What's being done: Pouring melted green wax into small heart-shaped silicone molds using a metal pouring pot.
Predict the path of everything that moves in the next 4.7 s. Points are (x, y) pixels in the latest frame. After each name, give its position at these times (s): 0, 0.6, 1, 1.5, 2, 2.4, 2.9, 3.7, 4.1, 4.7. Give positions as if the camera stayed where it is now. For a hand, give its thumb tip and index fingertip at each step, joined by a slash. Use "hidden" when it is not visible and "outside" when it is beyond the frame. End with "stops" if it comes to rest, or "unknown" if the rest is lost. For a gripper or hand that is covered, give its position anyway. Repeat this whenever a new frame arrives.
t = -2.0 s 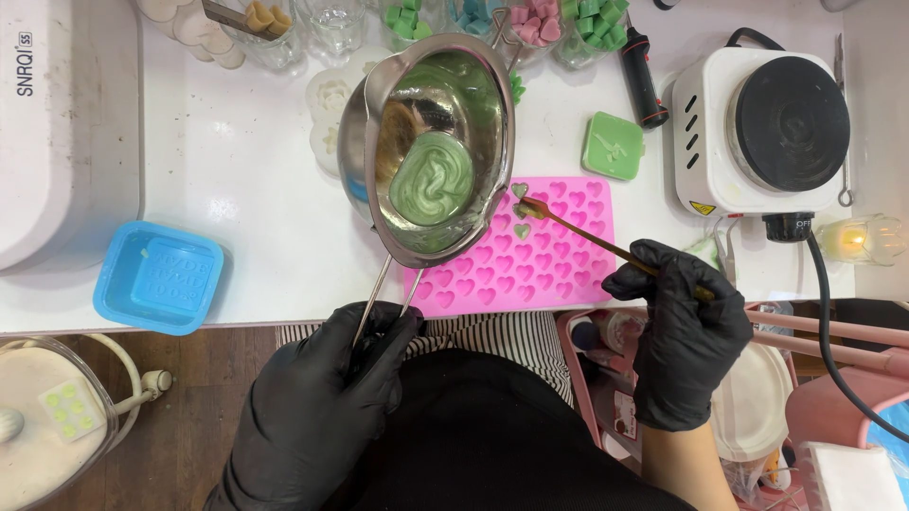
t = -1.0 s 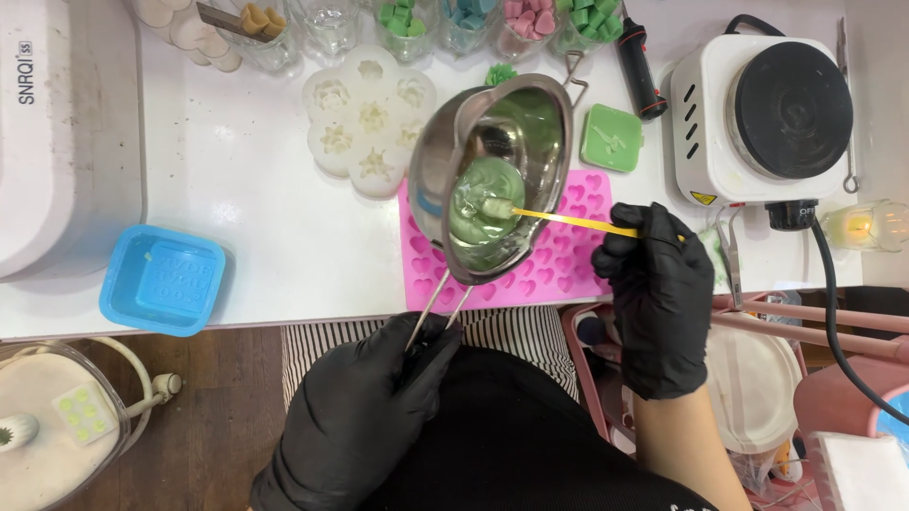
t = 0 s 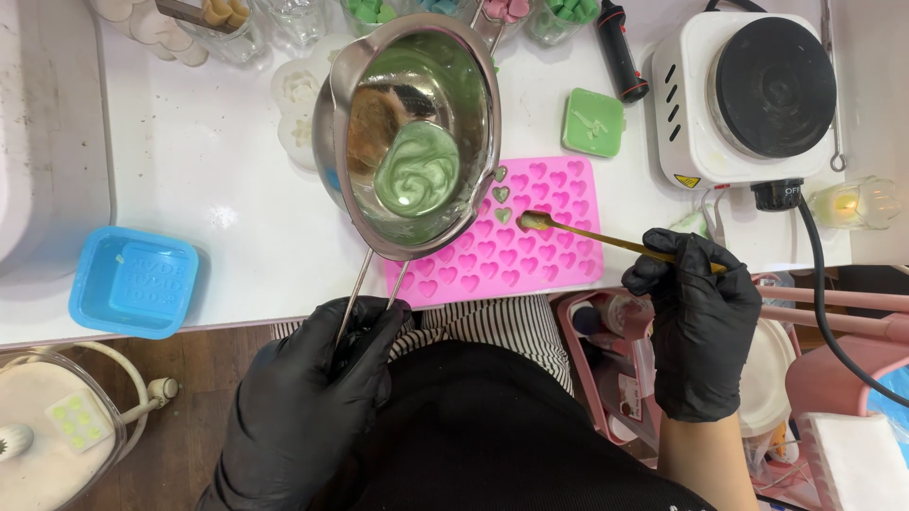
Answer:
steel pouring pot: (412, 139) (441, 154) (480, 167) (459, 162) (476, 168) (433, 149) (428, 143) (465, 156) (504, 167) (471, 153)
long gold spoon: (619, 243) (605, 212) (562, 212) (591, 221) (598, 225) (627, 235) (635, 239) (623, 216) (575, 215) (639, 227)
left hand: (383, 354)/(391, 301) (395, 373)/(423, 319) (424, 370)/(435, 311) (411, 372)/(430, 322) (425, 367)/(444, 320) (396, 369)/(422, 314) (397, 349)/(405, 305) (413, 368)/(439, 317) (443, 363)/(447, 305) (414, 369)/(444, 317)
right hand: (691, 249)/(672, 239) (688, 219)/(661, 214) (636, 210)/(609, 202) (667, 218)/(635, 214) (677, 223)/(644, 219) (706, 235)/(674, 232) (706, 247)/(686, 237) (703, 224)/(678, 215) (645, 213)/(617, 207) (720, 231)/(693, 225)

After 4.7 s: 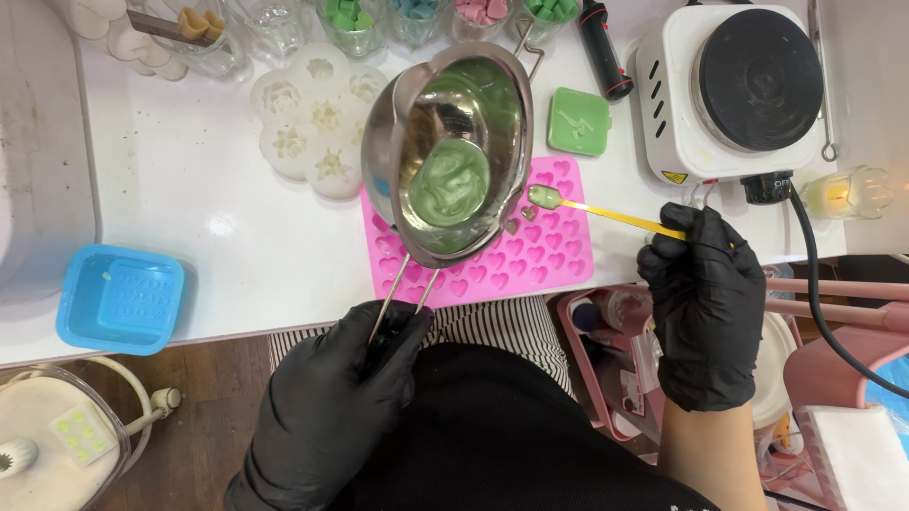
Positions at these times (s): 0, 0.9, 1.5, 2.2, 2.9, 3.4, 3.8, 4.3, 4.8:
steel pouring pot: (452, 153) (412, 138) (422, 141) (475, 156) (479, 167) (445, 153) (444, 152) (446, 149) (477, 161)
long gold spoon: (629, 220) (642, 226) (651, 231) (619, 210) (609, 219) (661, 220) (662, 222) (664, 233) (660, 203)
left hand: (403, 374)/(430, 320) (392, 353)/(395, 301) (391, 354)/(399, 306) (417, 378)/(443, 327) (419, 380)/(446, 329) (407, 371)/(427, 310) (404, 361)/(420, 306) (405, 357)/(418, 303) (421, 374)/(448, 322)
right hand: (711, 221)/(684, 216) (721, 231)/(690, 224) (718, 245)/(704, 231) (704, 221)/(684, 210) (693, 218)/(661, 213) (735, 227)/(708, 218) (731, 235)/(719, 222) (713, 252)/(702, 246) (754, 220)/(723, 211)

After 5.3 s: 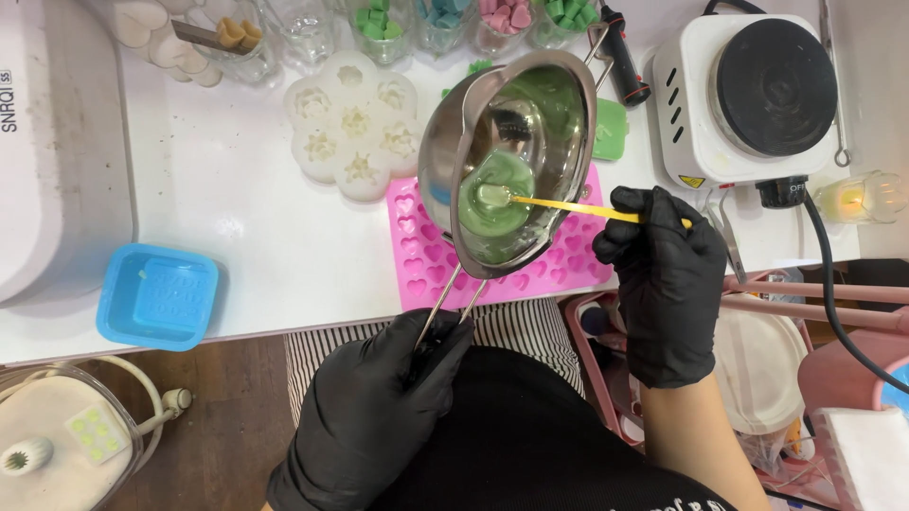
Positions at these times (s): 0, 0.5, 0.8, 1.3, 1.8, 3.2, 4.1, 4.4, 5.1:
steel pouring pot: (510, 163) (459, 153) (392, 142) (385, 138) (409, 150) (413, 154) (469, 179) (454, 173) (418, 155)
long gold spoon: (584, 209) (611, 207) (620, 227) (612, 245) (620, 245) (615, 246) (558, 218) (584, 229) (612, 250)
left hand: (450, 367)/(458, 325) (407, 379)/(434, 326) (377, 366)/(384, 315) (370, 364)/(373, 311) (380, 370)/(391, 319) (381, 374)/(398, 323) (423, 369)/(418, 327) (408, 374)/(416, 334) (383, 375)/(397, 322)
right hand: (662, 204)/(630, 201) (698, 198)/(664, 198) (706, 221)/(673, 219) (684, 250)/(665, 239) (694, 250)/(681, 240) (686, 253)/(670, 241) (630, 213)/(608, 207) (663, 223)/(632, 220) (673, 262)/(666, 246)

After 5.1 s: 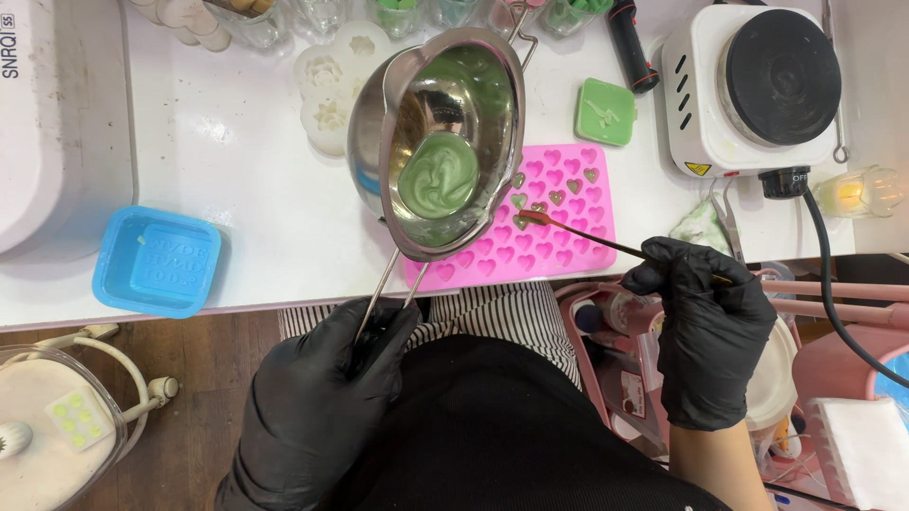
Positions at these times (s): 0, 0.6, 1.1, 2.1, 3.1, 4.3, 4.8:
steel pouring pot: (440, 145) (478, 167) (462, 156) (456, 150) (508, 168) (455, 142) (504, 158)
long gold spoon: (622, 248) (581, 214) (608, 231) (639, 235) (582, 213) (642, 236) (588, 209)
left hand: (396, 362)/(412, 309) (420, 364)/(433, 323) (409, 362)/(428, 318) (405, 360)/(422, 313) (445, 354)/(445, 311) (409, 344)/(414, 305) (439, 346)/(437, 306)
right hand: (682, 261)/(676, 247) (644, 222)/(626, 210) (686, 231)/(652, 227) (713, 243)/(695, 234) (656, 211)/(626, 208) (716, 245)/(701, 234) (659, 215)/(639, 203)

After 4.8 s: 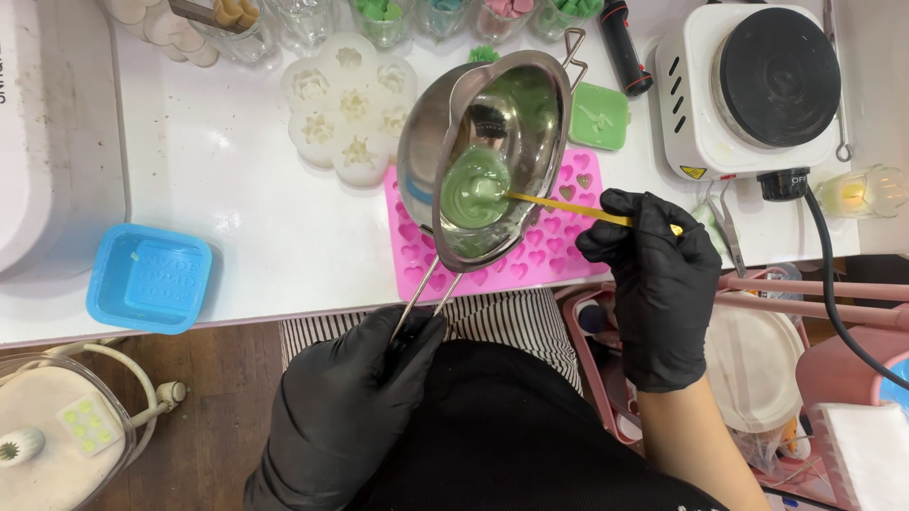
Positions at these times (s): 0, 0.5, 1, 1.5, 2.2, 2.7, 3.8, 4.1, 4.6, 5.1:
steel pouring pot: (487, 160) (450, 146) (467, 148) (509, 160) (453, 140) (458, 138) (459, 146) (438, 136) (445, 139) (455, 137)
long gold spoon: (578, 209) (635, 222) (643, 236) (602, 208) (643, 228) (649, 238) (604, 226) (622, 234) (622, 232) (645, 234)
left hand: (427, 352)/(424, 313) (401, 348)/(405, 307) (412, 343)/(415, 305) (444, 351)/(449, 311) (405, 344)/(411, 304) (409, 340)/(409, 302) (410, 339)/(411, 305) (397, 335)/(391, 298) (402, 340)/(399, 304) (407, 337)/(404, 300)
right hand: (649, 212)/(629, 201) (714, 225)/(683, 218) (715, 251)/(701, 240) (669, 216)/(653, 203) (720, 234)/(693, 226) (708, 256)/(701, 244) (680, 227)/(651, 221) (694, 240)/(674, 230) (694, 238)/(668, 230) (709, 252)/(701, 238)

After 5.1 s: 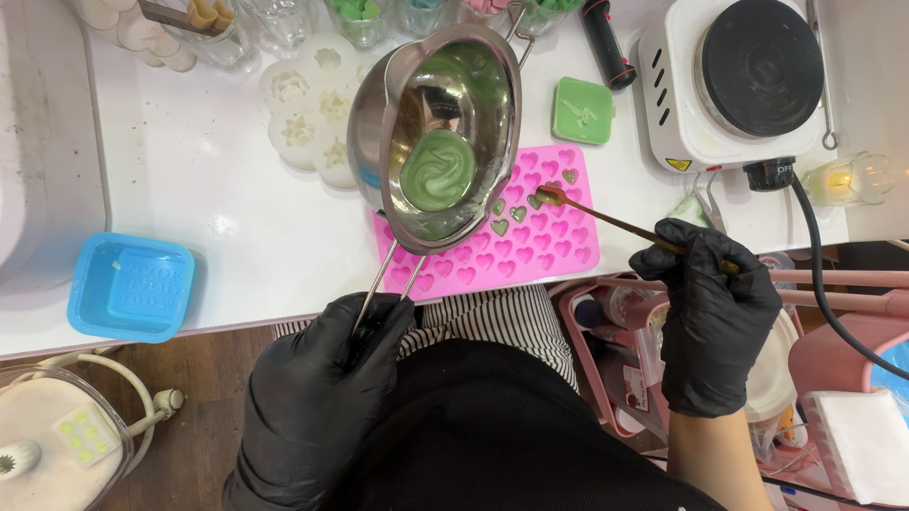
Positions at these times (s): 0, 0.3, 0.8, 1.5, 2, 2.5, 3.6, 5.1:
steel pouring pot: (438, 139) (462, 140) (509, 156) (499, 139) (506, 142) (530, 142) (512, 133) (524, 132)
long gold spoon: (635, 230) (642, 217) (582, 202) (658, 224) (659, 207) (605, 203) (661, 217) (667, 227)
left hand: (395, 341)/(391, 304) (412, 336)/(415, 301) (444, 341)/(448, 307) (442, 326)/(441, 294) (449, 328)/(450, 294) (466, 323)/(460, 298) (454, 312)/(445, 288) (470, 303)/(456, 289)
right hand: (699, 247)/(691, 232) (720, 225)/(697, 215) (655, 205)/(628, 197) (731, 234)/(710, 224) (736, 219)/(711, 208) (681, 209)/(654, 199) (734, 232)/(709, 218) (731, 248)/(720, 234)

